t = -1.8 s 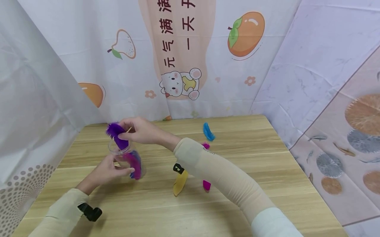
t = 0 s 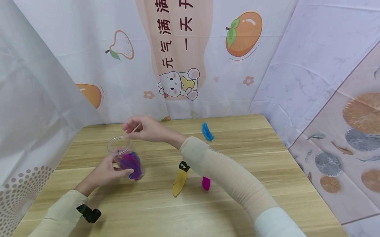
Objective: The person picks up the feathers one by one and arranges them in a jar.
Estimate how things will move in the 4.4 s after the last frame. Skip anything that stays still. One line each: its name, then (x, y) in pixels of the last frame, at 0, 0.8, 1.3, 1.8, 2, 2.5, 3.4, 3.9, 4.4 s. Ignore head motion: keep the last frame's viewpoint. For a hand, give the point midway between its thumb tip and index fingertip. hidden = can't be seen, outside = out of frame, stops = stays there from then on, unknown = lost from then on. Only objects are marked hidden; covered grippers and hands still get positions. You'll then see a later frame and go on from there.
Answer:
right hand: (121, 134) (142, 143) (162, 152) (177, 163) (179, 166) (181, 167) (182, 170) stops

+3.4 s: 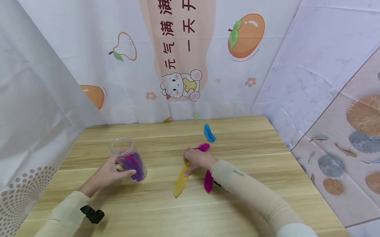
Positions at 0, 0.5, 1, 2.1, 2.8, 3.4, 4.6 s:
yellow feather: (181, 180) (181, 180) (182, 180) (181, 181) (177, 170) (174, 161) (173, 149)
right hand: (184, 171) (184, 172) (184, 172) (183, 174) (179, 166) (167, 151) (165, 144)

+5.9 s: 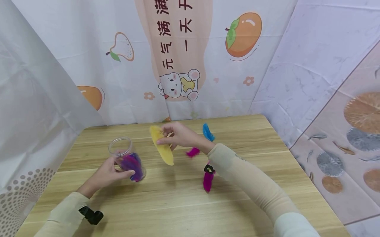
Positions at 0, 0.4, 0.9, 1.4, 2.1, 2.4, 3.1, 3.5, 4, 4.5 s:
yellow feather: (161, 145) (160, 145) (157, 143) (154, 141) (152, 139) (150, 140) (140, 136) (133, 134) (119, 130) (112, 128)
right hand: (157, 142) (155, 141) (154, 139) (151, 138) (147, 137) (145, 137) (136, 135) (128, 133) (114, 129) (107, 126)

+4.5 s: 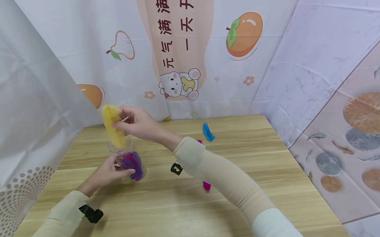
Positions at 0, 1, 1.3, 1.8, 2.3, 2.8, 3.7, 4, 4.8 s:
yellow feather: (113, 126) (113, 136) (113, 137) (113, 137) (135, 164) stops
long magenta feather: (207, 186) (207, 186) (207, 186) (207, 186) (207, 186) (207, 186) (207, 186) (207, 186) (206, 174)
right hand: (108, 124) (111, 136) (110, 138) (110, 137) (108, 135) (118, 134) (161, 144) (183, 152) (208, 168)

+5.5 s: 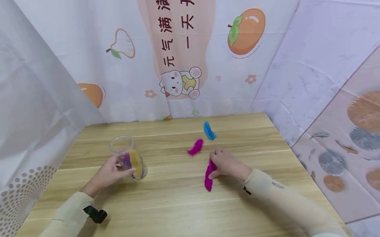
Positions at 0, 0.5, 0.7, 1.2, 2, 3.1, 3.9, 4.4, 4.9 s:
long magenta feather: (210, 174) (210, 176) (210, 176) (209, 177) (210, 177) (210, 176) (203, 171) (195, 163) (191, 158)
right hand: (211, 172) (209, 174) (209, 175) (209, 175) (208, 175) (205, 175) (197, 165) (193, 155) (187, 153)

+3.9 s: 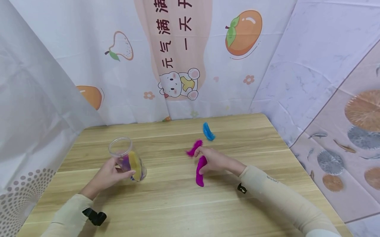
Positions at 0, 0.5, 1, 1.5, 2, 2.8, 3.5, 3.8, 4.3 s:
long magenta feather: (200, 170) (193, 163) (188, 157) (187, 150) (186, 146) (181, 141) (177, 138) (176, 136) (173, 135)
right hand: (196, 166) (192, 155) (186, 154) (186, 149) (183, 141) (175, 137) (171, 137) stops

